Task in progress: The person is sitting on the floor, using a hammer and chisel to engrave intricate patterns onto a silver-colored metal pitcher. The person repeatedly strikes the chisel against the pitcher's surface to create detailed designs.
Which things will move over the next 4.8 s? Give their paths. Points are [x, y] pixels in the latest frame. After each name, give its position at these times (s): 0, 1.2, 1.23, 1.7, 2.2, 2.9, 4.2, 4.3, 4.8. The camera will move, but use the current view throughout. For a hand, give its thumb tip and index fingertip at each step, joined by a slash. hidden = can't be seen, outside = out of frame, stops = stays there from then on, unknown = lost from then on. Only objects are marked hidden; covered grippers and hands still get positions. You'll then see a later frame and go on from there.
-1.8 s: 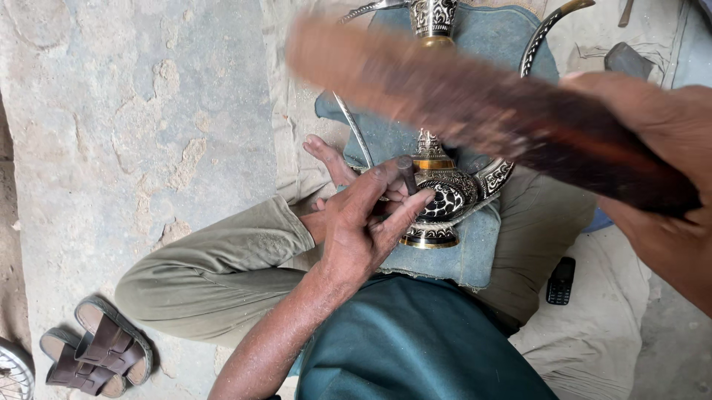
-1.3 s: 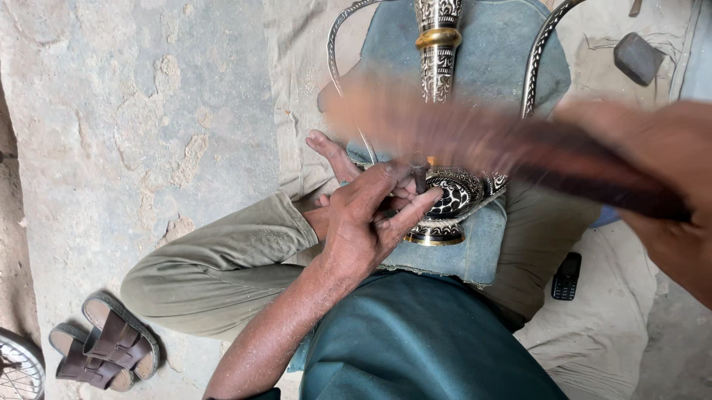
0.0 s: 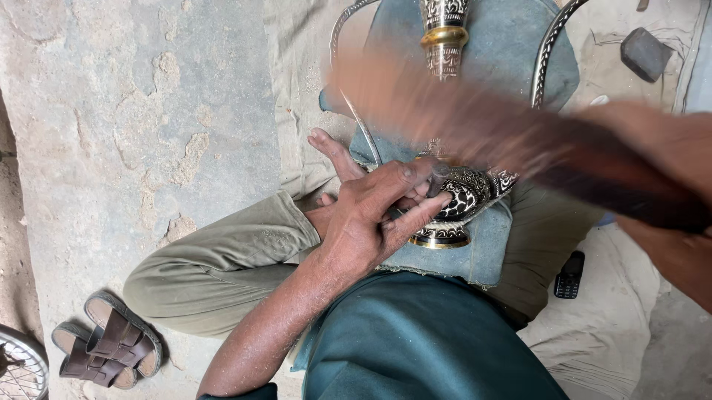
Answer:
wooden mallet stick: [523, 144] [462, 65] [518, 39] [682, 198] [564, 62] [537, 62] [524, 51] [534, 87] [534, 122]
small metal chisel: [436, 181] [359, 177] [362, 174] [442, 141] [425, 153] [432, 150] [434, 151] [434, 152] [436, 159]
left hand: [441, 204]/[435, 171] [403, 188]/[387, 171] [400, 184]/[383, 164] [457, 181]/[433, 163] [444, 181]/[420, 150] [448, 181]/[430, 158] [448, 183]/[435, 145] [447, 182]/[435, 150] [448, 183]/[437, 144]
right hand: [577, 203]/[565, 134] [609, 93]/[576, 78] [626, 65]/[578, 71] [628, 192]/[642, 178] [661, 128]/[666, 89] [665, 122]/[614, 66] [641, 143]/[611, 97] [640, 144]/[611, 97] [635, 147]/[613, 100]

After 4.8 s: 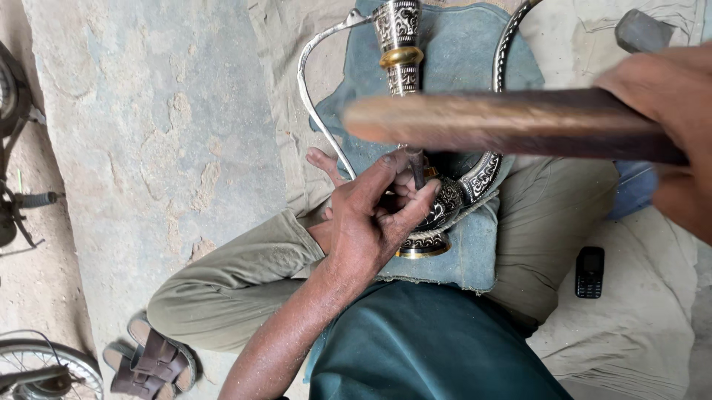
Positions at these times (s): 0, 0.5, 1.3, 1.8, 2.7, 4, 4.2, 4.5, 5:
wooden mallet stick: [517, 122] [502, 70] [668, 57] [699, 113] [583, 130] [625, 97] [656, 99] [550, 169] [564, 152]
small metal chisel: [417, 169] [412, 168] [433, 163] [410, 169] [436, 181] [445, 179] [445, 180] [441, 192] [448, 184]
left hand: [432, 191]/[417, 155] [431, 193]/[411, 163] [445, 194]/[430, 156] [443, 210]/[434, 167] [441, 210]/[430, 176] [443, 209]/[442, 166] [445, 211]/[442, 169] [443, 210]/[443, 174] [444, 214]/[446, 174]
right hand: [624, 137]/[593, 93] [625, 132]/[607, 80] [627, 144]/[581, 101] [622, 159]/[610, 113] [641, 183]/[620, 146] [633, 186]/[623, 160] [650, 190]/[632, 171] [650, 195]/[637, 175] [656, 188]/[648, 167]

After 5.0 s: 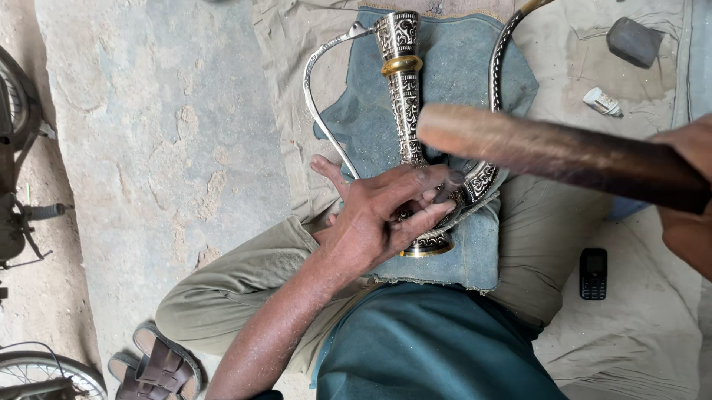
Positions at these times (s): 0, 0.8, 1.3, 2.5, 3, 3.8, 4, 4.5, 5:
wooden mallet stick: [562, 156] [601, 192] [631, 144] [669, 153] outside [568, 201] [704, 213] [613, 108] [617, 172]
small metal chisel: [448, 187] [460, 192] [456, 188] [469, 188] [470, 193] [439, 170] [450, 167] [457, 179] [469, 183]
left hand: [446, 216]/[446, 177] [454, 221]/[463, 176] [450, 217]/[455, 172] [457, 220]/[466, 173] [459, 224]/[473, 176] [439, 206]/[443, 156] [447, 207]/[453, 160] [447, 208]/[452, 165] [460, 211]/[476, 164]
right hand: [655, 189]/[645, 168] [671, 219]/[672, 201] [672, 208]/[676, 190] [673, 222]/[681, 205] [671, 223]/[680, 206] [591, 253]/[604, 230] [626, 233]/[647, 220] [609, 206]/[632, 176] [656, 224]/[670, 204]

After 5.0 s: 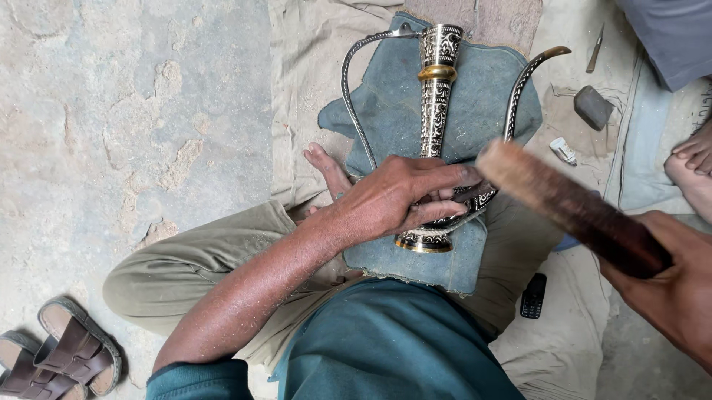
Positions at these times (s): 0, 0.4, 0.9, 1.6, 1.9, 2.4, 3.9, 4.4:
wooden mallet stick: [573, 209] [596, 233] [594, 238] [662, 290] [662, 295] [586, 275] [614, 322] [635, 255]
small metal chisel: [472, 192] [479, 196] [481, 203] [489, 211] [489, 215] [488, 222] [464, 156] [477, 173]
left hand: [461, 217]/[479, 177] [458, 221]/[482, 179] [461, 226]/[489, 192] [470, 231]/[504, 203] [465, 231]/[497, 206] [466, 233]/[502, 210] [452, 198]/[463, 149] [465, 207]/[472, 166]
right hand: [597, 256]/[610, 241] [603, 274]/[622, 263] [597, 276]/[614, 280] [594, 283]/[615, 290] [590, 296]/[602, 291] [597, 297]/[612, 295] [530, 278]/[557, 274] [598, 251]/[634, 231]

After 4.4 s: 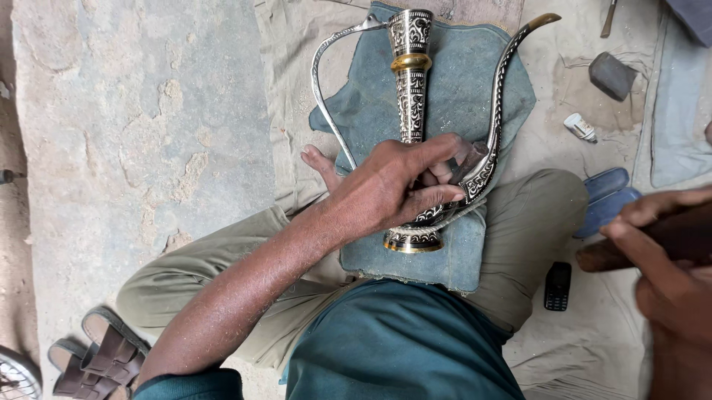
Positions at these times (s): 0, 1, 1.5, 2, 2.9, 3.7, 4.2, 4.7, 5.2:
wooden mallet stick: [662, 239] [580, 175] hidden hidden hidden [637, 112] [578, 189] [621, 210] [676, 237]
small metal chisel: [468, 163] [464, 174] [463, 171] [465, 171] [471, 177] [465, 171] [469, 181] [454, 184] [471, 190]
left hand: [458, 201]/[462, 157] [453, 204]/[468, 161] [449, 204]/[464, 161] [453, 203]/[467, 158] [455, 206]/[471, 163] [453, 204]/[467, 161] [457, 210]/[473, 170] [444, 219]/[454, 171] [454, 224]/[468, 179]
right hand: [618, 237]/[659, 212] [632, 198]/[636, 206] [630, 198]/[634, 206] [629, 194]/[634, 202] [629, 208]/[634, 217] [635, 209]/[639, 219] [632, 210]/[638, 221] [636, 214]/[643, 226] [637, 214]/[648, 228]

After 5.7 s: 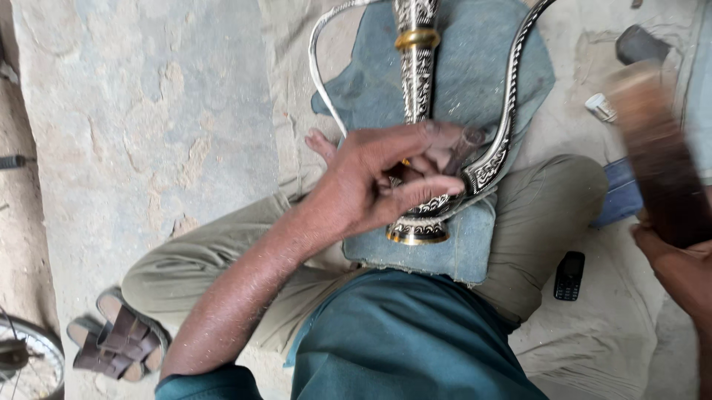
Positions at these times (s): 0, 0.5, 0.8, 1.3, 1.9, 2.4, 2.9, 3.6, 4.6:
wooden mallet stick: [659, 156] [672, 218] [589, 178] [593, 166] [642, 150] [684, 166] [538, 135] [668, 106] hidden
small metal chisel: [463, 151] [483, 166] [476, 169] [469, 163] [467, 153] [464, 148] [456, 150] [455, 146] [449, 164]
left hand: [456, 193]/[473, 148] [463, 195]/[487, 151] [454, 203]/[475, 158] [457, 197]/[478, 143] [457, 188]/[471, 133] [451, 186]/[467, 130] [449, 184]/[456, 127] [443, 183]/[452, 133] [433, 193]/[434, 156]
right hand: [632, 228]/[638, 229] [629, 212]/[649, 199] [627, 218]/[631, 215] [635, 204]/[642, 209] [645, 182]/[658, 186] [634, 181]/[644, 177] [606, 176]/[612, 157] [618, 168]/[623, 156] [557, 177]/[565, 167]

